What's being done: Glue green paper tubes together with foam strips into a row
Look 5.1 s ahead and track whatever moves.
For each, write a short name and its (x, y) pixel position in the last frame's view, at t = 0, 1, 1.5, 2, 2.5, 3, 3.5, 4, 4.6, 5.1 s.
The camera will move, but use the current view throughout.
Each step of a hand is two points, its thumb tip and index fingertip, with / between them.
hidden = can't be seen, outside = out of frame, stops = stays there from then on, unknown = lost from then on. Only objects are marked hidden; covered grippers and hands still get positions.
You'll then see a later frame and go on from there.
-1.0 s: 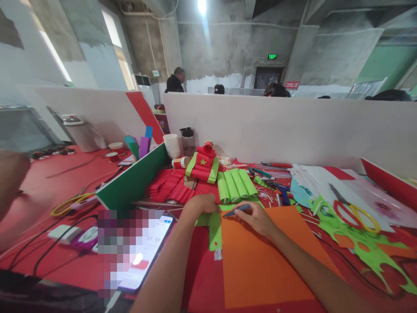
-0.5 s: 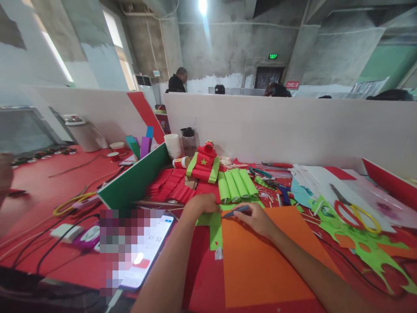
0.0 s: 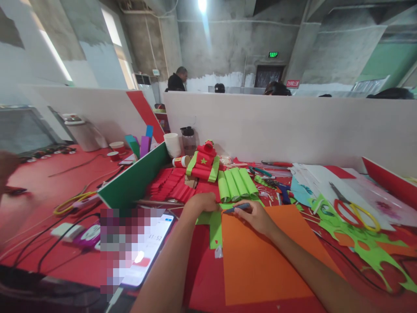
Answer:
blue-gray pen: (237, 209) (238, 207) (243, 208) (243, 212) (236, 210) (237, 212) (239, 212) (243, 210) (254, 194) (257, 191)
left hand: (220, 211)/(212, 212) (220, 211)/(212, 212) (220, 211)/(211, 211) (220, 211)/(212, 211) (220, 211)/(212, 212) (220, 211)/(212, 212) (220, 211)/(212, 212) (220, 211)/(212, 212) (230, 193)/(228, 196) (235, 196)/(235, 193)
right hand: (236, 211)/(233, 211) (237, 209)/(235, 209) (241, 207)/(242, 209) (240, 210)/(244, 213) (235, 212)/(234, 213) (235, 213)/(234, 216) (237, 211)/(238, 215) (240, 208)/(244, 213) (255, 193)/(257, 192) (261, 189)/(260, 189)

